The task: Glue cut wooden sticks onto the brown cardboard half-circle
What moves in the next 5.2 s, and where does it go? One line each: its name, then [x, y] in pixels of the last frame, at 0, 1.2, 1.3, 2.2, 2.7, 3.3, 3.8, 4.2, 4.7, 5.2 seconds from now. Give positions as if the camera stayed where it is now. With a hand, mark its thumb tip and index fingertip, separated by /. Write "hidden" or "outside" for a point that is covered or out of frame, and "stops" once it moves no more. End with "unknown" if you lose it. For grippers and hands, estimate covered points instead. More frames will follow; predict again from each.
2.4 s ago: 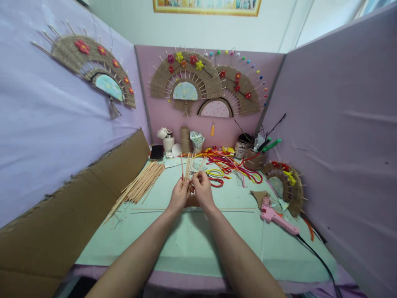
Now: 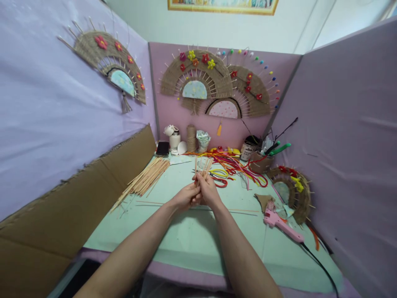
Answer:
bunch of cut wooden sticks: [201, 171] [197, 169] [197, 169] [199, 170] [201, 172] [208, 178] [217, 171] [210, 172] [205, 179] [207, 181]
left hand: [203, 184]/[200, 190] [200, 178]/[198, 182] [200, 178]/[198, 182] [200, 179]/[199, 183] [201, 180]/[200, 184] [200, 177]/[199, 184] [196, 176]/[200, 184] [200, 180]/[201, 188] [206, 186]/[201, 188] [198, 177]/[194, 181]
right hand: [198, 173]/[196, 178] [201, 174]/[201, 177] [200, 174]/[202, 177] [200, 172]/[201, 178] [200, 172]/[200, 173] [208, 170]/[205, 174] [207, 168]/[206, 172] [205, 170]/[201, 170] [203, 170]/[198, 171] [206, 168]/[201, 170]

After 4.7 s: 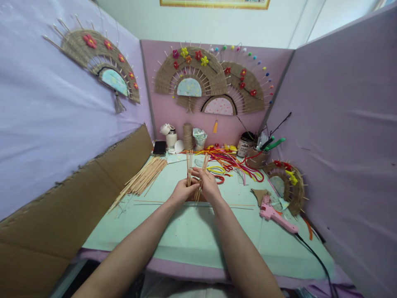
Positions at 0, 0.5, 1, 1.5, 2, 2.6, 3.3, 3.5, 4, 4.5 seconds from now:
small bunch of wooden sticks: [189, 169] [184, 168] [180, 166] [179, 166] [176, 171] [174, 175] stops
left hand: [203, 183]/[198, 185] [194, 175]/[191, 179] [188, 171]/[188, 173] [187, 171]/[187, 175] unknown
right hand: [198, 167]/[194, 168] [201, 165]/[197, 167] [202, 165]/[197, 167] [202, 165]/[198, 167] [205, 164]/[200, 166] [203, 166]/[198, 168] [201, 167]/[198, 169] [201, 167]/[202, 172] stops

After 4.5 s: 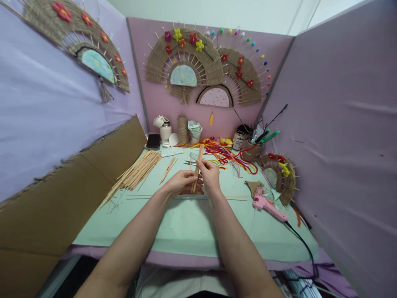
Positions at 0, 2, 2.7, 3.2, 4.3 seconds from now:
bunch of cut wooden sticks: [198, 168] [170, 153] [177, 158] [179, 159] [182, 161]
red and yellow handled scissors: [212, 167] hidden [209, 169] [210, 170] [210, 177]
left hand: [200, 177]/[200, 178] [184, 161]/[183, 160] [186, 166]/[186, 166] [188, 168]/[188, 167] [191, 170]/[190, 170]

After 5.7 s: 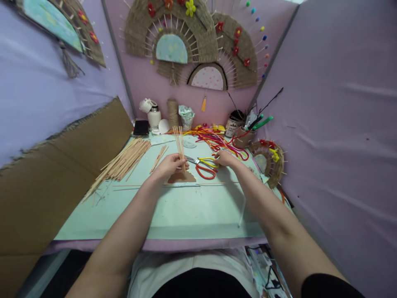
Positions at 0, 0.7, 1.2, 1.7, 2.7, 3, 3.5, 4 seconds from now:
bunch of cut wooden sticks: [181, 149] [213, 149] [210, 150] [200, 143] [189, 156] [194, 157] [202, 162] [202, 164]
single cut wooden stick: hidden hidden hidden [215, 144] [206, 170] [204, 176] [207, 178] [208, 183]
left hand: [189, 158]/[186, 160] [206, 158]/[206, 157] [206, 159]/[205, 158] [200, 154]/[198, 159] [188, 162]/[190, 165] [192, 167]/[193, 171] [193, 171]/[194, 173] [193, 173]/[195, 175]
right hand: [214, 161]/[214, 160] [219, 165]/[217, 164] [222, 164]/[222, 165] [209, 150]/[208, 153] unknown

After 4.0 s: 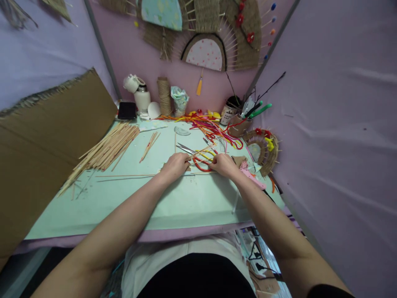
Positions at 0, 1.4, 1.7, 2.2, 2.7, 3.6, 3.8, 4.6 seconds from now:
right hand: [211, 165]/[213, 167] [212, 160]/[209, 161] [211, 160]/[210, 162] [212, 157]/[210, 160] [211, 159]/[209, 161] [219, 156]/[216, 156] [224, 155]/[220, 155] [220, 154]/[219, 155]

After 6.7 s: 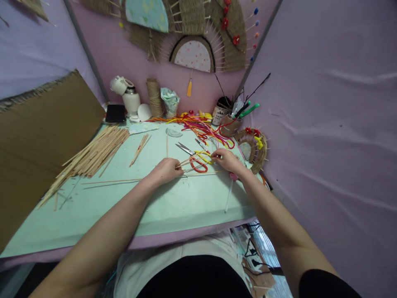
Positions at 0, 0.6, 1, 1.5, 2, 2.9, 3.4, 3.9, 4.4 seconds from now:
bunch of cut wooden sticks: [185, 161] [186, 162] [185, 158] [183, 158] [184, 160] [181, 151] [167, 145] [181, 154] [182, 153]
left hand: [180, 171]/[178, 174] [181, 170]/[180, 173] [180, 169]/[176, 172] [180, 169]/[176, 171] [180, 171]/[179, 172] [184, 159]/[186, 162] [169, 151]/[169, 155] [179, 169]/[177, 167] [179, 167]/[177, 166]
right hand: [213, 158]/[210, 158] [206, 164]/[206, 165] [208, 164]/[207, 164] [207, 162]/[206, 163] [219, 158]/[216, 157] [192, 152]/[189, 154] [198, 156]/[198, 160] [201, 159]/[200, 161] [209, 149]/[207, 151]

